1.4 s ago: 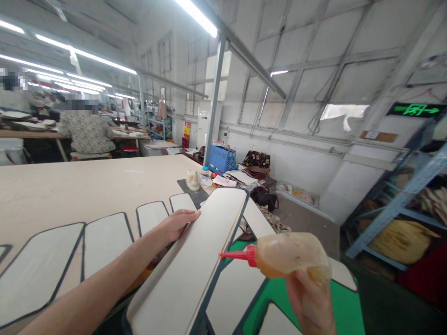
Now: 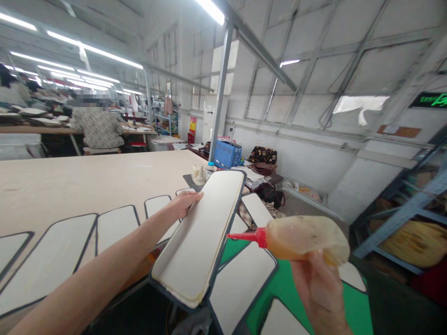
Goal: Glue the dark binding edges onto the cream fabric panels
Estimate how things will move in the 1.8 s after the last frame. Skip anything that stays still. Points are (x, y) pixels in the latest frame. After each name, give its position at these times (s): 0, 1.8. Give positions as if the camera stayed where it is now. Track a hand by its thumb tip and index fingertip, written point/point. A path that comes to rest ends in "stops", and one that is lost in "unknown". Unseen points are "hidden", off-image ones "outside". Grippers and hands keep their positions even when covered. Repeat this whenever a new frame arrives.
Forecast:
glue squeeze bottle with red nozzle: (302, 239) (253, 255)
cream panel with dark binding: (200, 237) (217, 234)
left hand: (211, 195)/(206, 199) (224, 207)/(223, 203)
right hand: (314, 242)/(315, 222) (262, 259)/(273, 232)

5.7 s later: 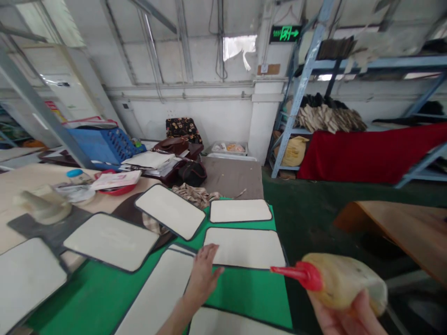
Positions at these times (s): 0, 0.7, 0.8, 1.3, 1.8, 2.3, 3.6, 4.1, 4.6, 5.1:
glue squeeze bottle with red nozzle: (339, 282) (207, 263) (203, 262) (189, 244) hidden hidden hidden hidden hidden hidden
cream panel with dark binding: (159, 296) (162, 313) (162, 312) outside outside hidden hidden hidden hidden hidden
left hand: (216, 269)/(215, 248) (159, 299)/(143, 280) (155, 299)/(143, 282) (92, 302)/(112, 293) unknown
right hand: (362, 278)/(336, 265) (215, 255)/(218, 243) (210, 254)/(215, 241) (192, 240)/(204, 220) unknown

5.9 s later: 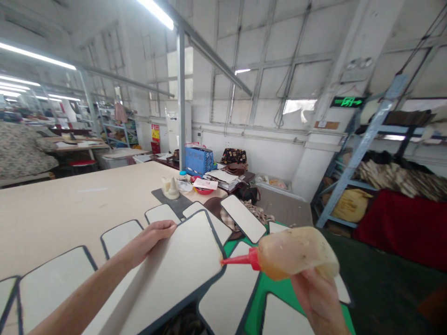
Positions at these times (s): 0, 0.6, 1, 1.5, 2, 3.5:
glue squeeze bottle with red nozzle: (293, 253) (295, 242) (287, 238) (277, 241) (275, 248) (281, 272)
cream panel with dark binding: (161, 284) (180, 273) (185, 274) (182, 277) (178, 282) (180, 275)
left hand: (182, 231)/(172, 237) (186, 232)/(181, 237) (185, 234)/(183, 238) (184, 235)/(181, 238) (187, 230)/(181, 235) (192, 212)/(189, 214)
right hand: (300, 260)/(306, 237) (302, 248)/(313, 229) (294, 242)/(303, 224) (284, 244)/(291, 225) (281, 252)/(286, 230) (286, 284)/(286, 249)

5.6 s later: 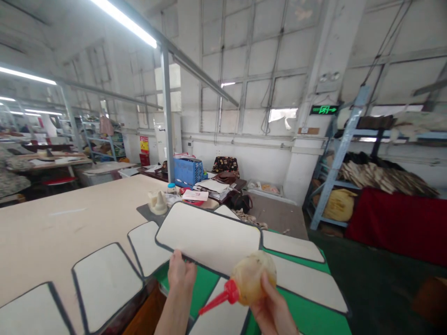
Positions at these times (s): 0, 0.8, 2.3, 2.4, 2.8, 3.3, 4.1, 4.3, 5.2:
glue squeeze bottle with red nozzle: (251, 278) (231, 289) (283, 257) (283, 260) (288, 271) (290, 275) (292, 272) (290, 267) (274, 261)
cream panel with dark binding: (208, 239) (165, 270) (120, 320) (117, 325) (117, 327) (118, 318) (138, 306) (151, 299) (170, 295)
left hand: (189, 247)/(191, 238) (194, 240)/(199, 232) (171, 265)/(173, 271) (170, 263)/(175, 272) (167, 264)/(178, 270) (162, 260)/(178, 261) (165, 256)/(179, 252) (169, 256)/(182, 253) (177, 256)/(185, 256)
right hand: (266, 273)/(255, 264) (243, 278)/(234, 271) (292, 263)/(292, 243) (292, 266)/(292, 246) (293, 275)/(287, 239) (293, 280)/(290, 242) (297, 277)/(309, 255) (295, 274)/(309, 252) (279, 266)/(289, 247)

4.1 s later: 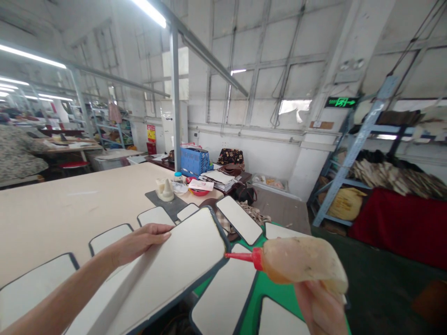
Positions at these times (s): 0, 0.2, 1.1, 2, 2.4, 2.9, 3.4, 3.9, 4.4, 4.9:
glue squeeze bottle with red nozzle: (299, 262) (297, 257) (280, 250) (270, 257) (270, 260) (268, 270) (270, 281) (273, 290) (264, 225) (254, 251)
cream panel with dark binding: (150, 279) (162, 274) (179, 273) (171, 282) (171, 284) (174, 284) (178, 273) (180, 263) (187, 269) (190, 260)
left hand: (175, 237)/(187, 235) (178, 238)/(190, 236) (186, 238)/(192, 239) (185, 233)/(186, 240) (186, 231)/(185, 237) (189, 225)/(186, 231) (189, 221)/(185, 227) (189, 216)/(184, 221) (199, 220)/(197, 224) (197, 228)/(201, 223)
right hand: (305, 267)/(318, 247) (302, 263)/(317, 245) (286, 255)/(296, 239) (275, 260)/(285, 240) (275, 265)/(283, 244) (272, 274)/(278, 249) (273, 290)/(280, 258) (274, 303)/(279, 264) (271, 228)/(278, 215) (260, 262)/(269, 236)

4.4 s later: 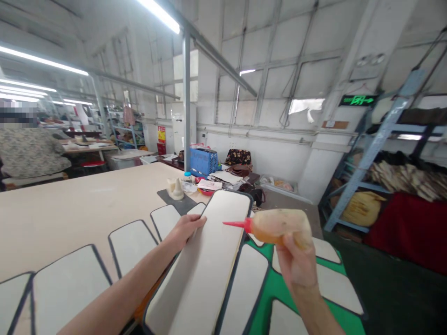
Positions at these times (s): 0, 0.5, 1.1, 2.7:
glue squeeze bottle with red nozzle: (278, 226) (267, 251) (256, 249) (440, 313)
cream panel with dark binding: (201, 265) (205, 257) (204, 256) (245, 259)
left hand: (212, 218)/(210, 222) (211, 226)/(213, 222) (210, 230)/(215, 221) (245, 234)/(247, 233)
right hand: (286, 230)/(292, 216) (274, 263)/(282, 238) (263, 253)/(269, 237) outside

